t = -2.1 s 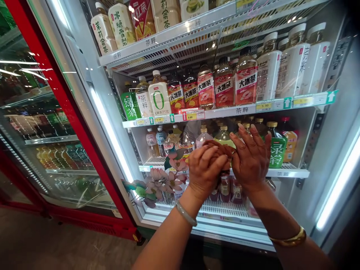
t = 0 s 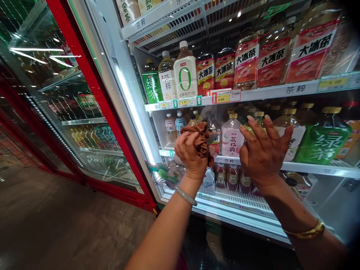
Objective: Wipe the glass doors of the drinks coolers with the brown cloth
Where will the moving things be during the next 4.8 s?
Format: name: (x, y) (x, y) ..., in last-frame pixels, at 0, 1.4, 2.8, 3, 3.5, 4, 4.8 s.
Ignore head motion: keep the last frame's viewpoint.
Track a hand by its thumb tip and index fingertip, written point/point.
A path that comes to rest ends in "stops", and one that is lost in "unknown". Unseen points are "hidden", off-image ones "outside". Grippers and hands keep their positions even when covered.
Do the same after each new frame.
brown cloth: (200, 140) (241, 151) (265, 147) (244, 128) (276, 141) (282, 152) (280, 133)
left hand: (202, 142)/(195, 134) (242, 160)/(244, 152) (263, 155)/(269, 144) (247, 134)/(247, 120) (274, 152)/(279, 142) (280, 159)/(288, 150) (281, 144)/(284, 134)
right hand: (243, 143)/(240, 126) (273, 134)/(275, 114) (274, 136)/(272, 120) (288, 136)/(288, 118) (294, 136)/(296, 117) (291, 135)/(291, 118) (337, 133)/(344, 110)

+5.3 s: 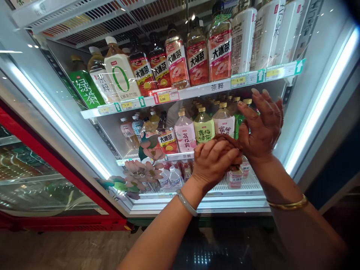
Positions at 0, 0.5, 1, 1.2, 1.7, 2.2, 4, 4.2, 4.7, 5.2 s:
brown cloth: (227, 146) (227, 139) (193, 123) (219, 135) (207, 128) (236, 148) (197, 144) (203, 157) (311, 100) (248, 145)
left hand: (231, 154)/(235, 148) (229, 147)/(231, 140) (196, 128)/(193, 118) (222, 144)/(223, 137) (208, 133)/(209, 124) (235, 156)/(240, 151) (214, 142)/(202, 128) (212, 143)/(206, 128) (223, 160)/(205, 128) (221, 156)/(211, 131)
right hand: (243, 121)/(237, 104) (243, 122)/(238, 104) (245, 123)/(241, 104) (246, 122)/(244, 102) (247, 122)/(243, 103) (272, 116)/(284, 90) (200, 179)/(197, 130) (191, 181)/(189, 139) (299, 104)/(313, 84) (250, 145)/(247, 137)

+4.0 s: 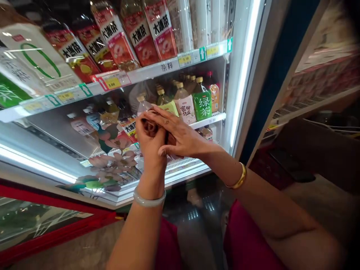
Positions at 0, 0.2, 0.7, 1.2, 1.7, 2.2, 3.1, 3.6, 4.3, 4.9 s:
brown cloth: (152, 127) (158, 137) (227, 80) (198, 121) (190, 134) (177, 136) (192, 121) (178, 140) (183, 146) (197, 145)
left hand: (167, 123)/(156, 113) (161, 124)/(158, 112) (177, 136)/(157, 112) (180, 134)/(165, 114) (181, 136)/(171, 117) (177, 139)/(171, 120) (169, 148)/(159, 130) (175, 159)/(160, 140) (185, 164)/(173, 146) (197, 162)/(187, 143)
right hand: (157, 155)/(148, 115) (152, 158)/(144, 124) (220, 83)/(227, 67) (200, 121)/(196, 114) (193, 132)/(190, 123) (179, 136)/(174, 127) (193, 127)/(192, 110) (182, 142)/(175, 134) (182, 151)/(176, 147) (198, 148)/(194, 144)

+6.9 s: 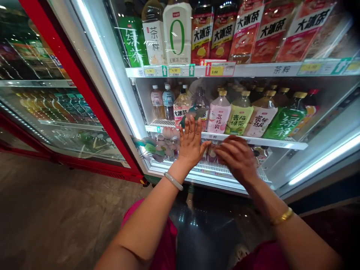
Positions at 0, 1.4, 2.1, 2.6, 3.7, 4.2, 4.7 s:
brown cloth: (222, 149) (225, 103) (215, 93) (212, 107) outside hidden hidden
left hand: (210, 142)/(198, 120) (200, 125)/(184, 101) (208, 122)/(191, 93) (214, 135)/(200, 110) (233, 49)/outside outside unknown
right hand: (227, 155)/(221, 149) (214, 115)/(209, 104) (210, 117)/(199, 108) (212, 122)/(199, 117) (211, 46)/outside unknown

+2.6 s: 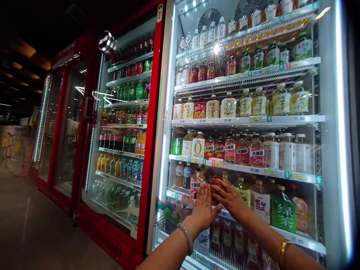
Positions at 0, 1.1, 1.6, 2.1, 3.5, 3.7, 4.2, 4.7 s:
brown cloth: (217, 186) (217, 147) (205, 111) (195, 77) (184, 37) (187, 25) (176, 47) (162, 45)
left hand: (220, 207)/(211, 186) (222, 163)/(212, 144) (211, 133)/(212, 122) (200, 102)/(199, 95) (187, 45)/(180, 36) (191, 30)/(185, 22) (183, 67)/(173, 52) (165, 61)/(159, 47)
right hand: (218, 196)/(210, 191) (213, 161)/(211, 149) unknown

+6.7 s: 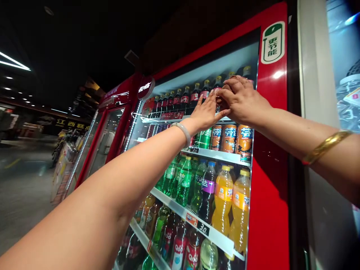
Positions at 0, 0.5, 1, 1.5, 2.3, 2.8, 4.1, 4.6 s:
brown cloth: (226, 97) (214, 109) (204, 106) (202, 112) (202, 108) (193, 111) (162, 111) (154, 118)
left hand: (232, 109)/(222, 95) (205, 116)/(204, 100) (191, 107)/(194, 95) (188, 111)/(192, 99) (186, 113)/(190, 101) (175, 121)/(181, 110) (153, 123)/(157, 114) (148, 126)/(152, 117)
right hand: (221, 107)/(217, 93) (209, 116)/(208, 100) (197, 107)/(201, 101) (196, 113)/(199, 111) (197, 106)/(198, 106) (187, 110)/(190, 108) (159, 114)/(160, 111) (150, 120)/(153, 117)

